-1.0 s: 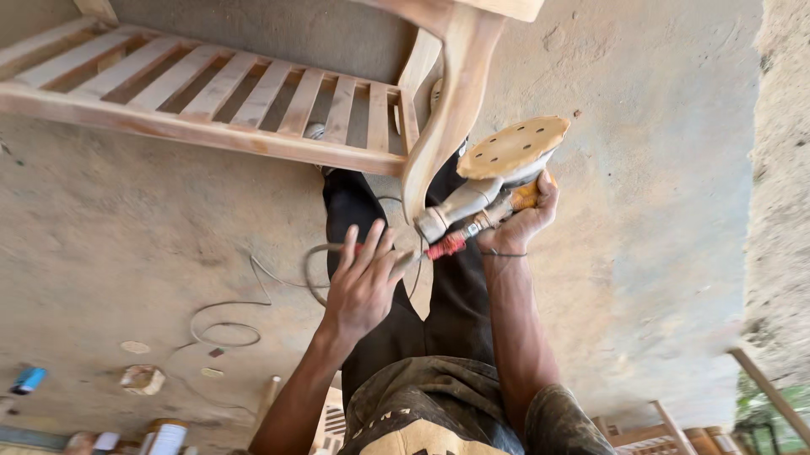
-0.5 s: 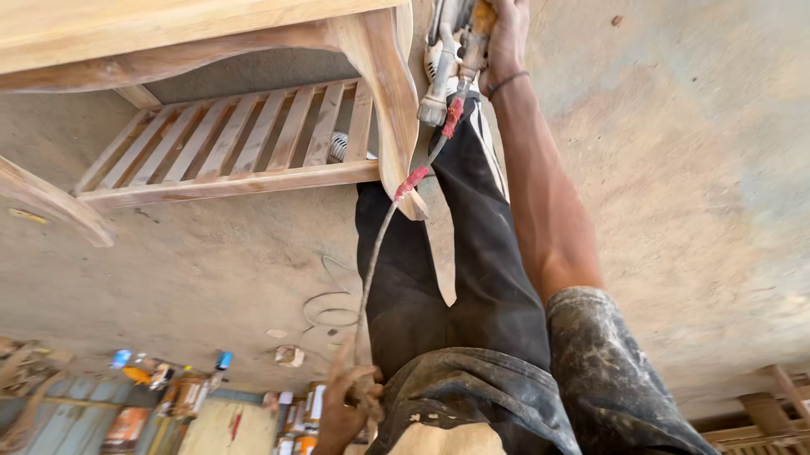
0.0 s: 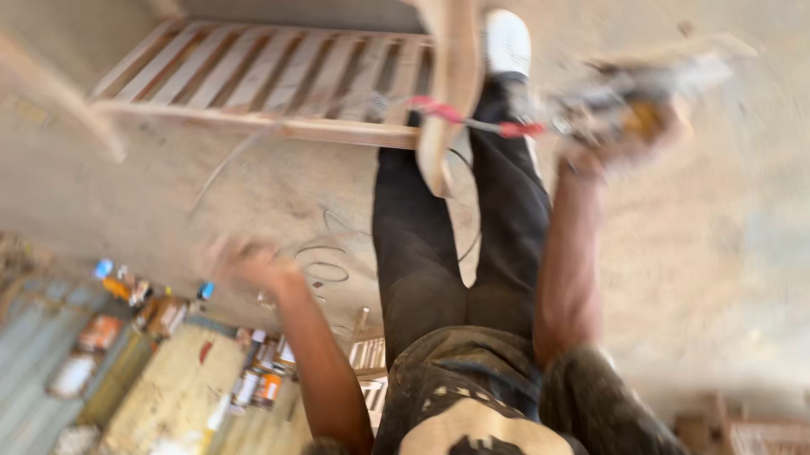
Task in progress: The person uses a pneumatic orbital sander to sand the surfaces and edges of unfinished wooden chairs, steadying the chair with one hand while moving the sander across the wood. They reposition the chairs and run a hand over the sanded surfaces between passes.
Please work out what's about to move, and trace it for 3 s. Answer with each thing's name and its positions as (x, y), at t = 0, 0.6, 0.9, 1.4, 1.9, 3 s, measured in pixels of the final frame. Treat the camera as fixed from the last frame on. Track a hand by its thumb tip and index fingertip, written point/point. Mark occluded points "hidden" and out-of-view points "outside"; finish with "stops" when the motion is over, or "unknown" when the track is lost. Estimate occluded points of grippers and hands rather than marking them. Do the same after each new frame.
pneumatic orbital sander: (639, 96) outside (516, 4) outside hidden outside
grey air hose with red tape: (234, 154) (371, 227) (371, 258) (365, 261) (283, 219) (228, 53)
left hand: (225, 259)/(223, 249) (307, 349)/(305, 356) (356, 377)/(352, 391) (342, 335)/(342, 348) (263, 274)/(249, 272) (191, 76)/(178, 123)
right hand: (618, 115)/(654, 78) outside outside outside unknown

